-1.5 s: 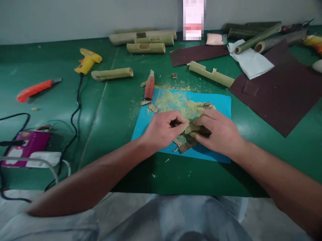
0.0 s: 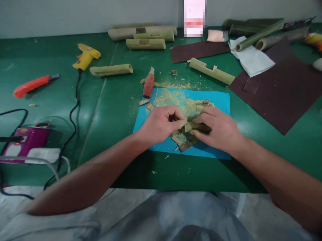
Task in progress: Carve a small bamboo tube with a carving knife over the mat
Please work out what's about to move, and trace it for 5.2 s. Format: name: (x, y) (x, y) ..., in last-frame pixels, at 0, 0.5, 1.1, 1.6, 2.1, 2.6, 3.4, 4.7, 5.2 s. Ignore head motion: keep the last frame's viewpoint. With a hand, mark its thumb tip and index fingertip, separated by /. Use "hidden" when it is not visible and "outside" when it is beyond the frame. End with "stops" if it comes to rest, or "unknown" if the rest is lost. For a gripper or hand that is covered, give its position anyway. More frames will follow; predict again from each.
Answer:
small green-handled carving knife: (175, 118) (174, 121) (174, 119) (171, 116) (174, 117) (171, 120) (172, 130) hidden hidden
left hand: (186, 123)/(182, 126) (185, 124)/(183, 128) (185, 122)/(183, 126) (183, 119)/(181, 123) (184, 121)/(185, 116) (182, 118)/(186, 119) (184, 127)/(186, 130) (184, 131)/(183, 138) (184, 131)/(184, 138)

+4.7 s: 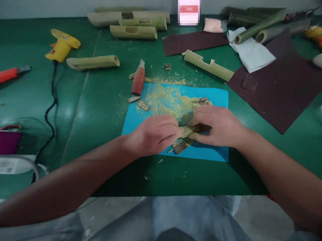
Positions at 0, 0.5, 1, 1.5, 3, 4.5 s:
small green bamboo tube: (194, 129) (194, 128) (194, 128) (194, 128) (194, 129) (193, 122)
left hand: (180, 133)/(179, 140) (179, 133)/(180, 140) (181, 134)/(181, 138) (182, 134)/(181, 138) (182, 133)/(182, 137) (179, 120)/(181, 120)
right hand: (190, 133)/(195, 131) (190, 133)/(196, 130) (191, 132)/(196, 130) (191, 133)/(195, 130) (191, 133)/(197, 131) (193, 127)/(189, 121)

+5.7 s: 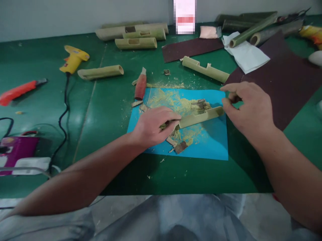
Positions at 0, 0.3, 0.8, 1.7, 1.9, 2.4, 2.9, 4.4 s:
small green bamboo tube: (201, 116) (202, 117) (201, 116) (218, 113) (216, 112) (207, 107) (201, 113) (195, 119)
small green-handled carving knife: (166, 125) (166, 125) (166, 125) (164, 117) (164, 115) (170, 123) (167, 123) (171, 114)
left hand: (178, 120)/(182, 120) (178, 120)/(182, 120) (177, 121)/(181, 120) (171, 113)/(175, 113) (171, 113)/(177, 111) (189, 113)/(192, 111) (182, 117)/(186, 115) (182, 115)/(183, 116)
right hand: (227, 100)/(219, 92) (217, 112)/(208, 103) (217, 117)/(214, 109) (214, 118)/(218, 105) (213, 118)/(215, 104) (203, 119)/(202, 102) (205, 115)/(196, 103) (192, 124)/(193, 118)

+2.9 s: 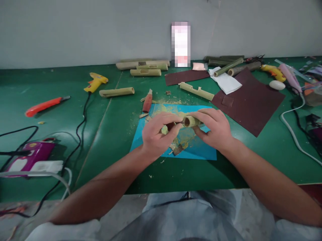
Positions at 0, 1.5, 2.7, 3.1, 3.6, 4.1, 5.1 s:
small green bamboo tube: (193, 121) (190, 127) (190, 133) (190, 133) (191, 135) (191, 134) (191, 130)
left hand: (179, 123)/(182, 122) (179, 124)/(180, 125) (180, 128)/(183, 129) (181, 129)/(182, 131) (184, 131)/(182, 133) (183, 131)/(180, 133) (181, 126)/(180, 128)
right hand: (196, 123)/(189, 115) (187, 131)/(188, 127) (188, 136)/(188, 132) (188, 136)/(188, 132) (188, 138)/(189, 134) (189, 138)/(190, 134) (189, 132)/(190, 129)

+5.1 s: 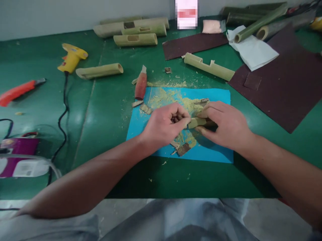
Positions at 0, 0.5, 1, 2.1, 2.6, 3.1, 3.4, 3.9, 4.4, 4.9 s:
small green-handled carving knife: (177, 118) (178, 123) (177, 121) hidden hidden hidden hidden (179, 126) stops
left hand: (188, 119)/(186, 121) (188, 124)/(190, 124) (186, 121)/(189, 120) (189, 127)/(189, 132) (190, 129)/(191, 133) (191, 128)/(189, 132) (190, 128)/(189, 132) (190, 124)/(192, 126) (190, 127)/(190, 131) (190, 127)/(190, 131)

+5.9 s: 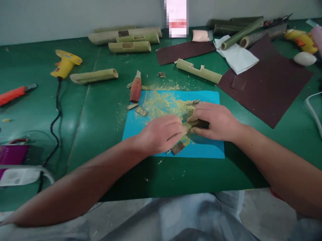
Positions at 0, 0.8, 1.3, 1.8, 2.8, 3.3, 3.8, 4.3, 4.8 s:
small green-handled carving knife: hidden hidden hidden hidden (171, 132) (172, 133) (171, 126) (172, 127) (171, 124)
left hand: (184, 131)/(185, 133) (184, 130)/(183, 131) (184, 129)/(183, 131) (185, 130)/(183, 133) (182, 129)/(187, 131) (180, 129)/(186, 130) (182, 125)/(186, 127) (186, 126)/(189, 126) (183, 123)/(184, 124)

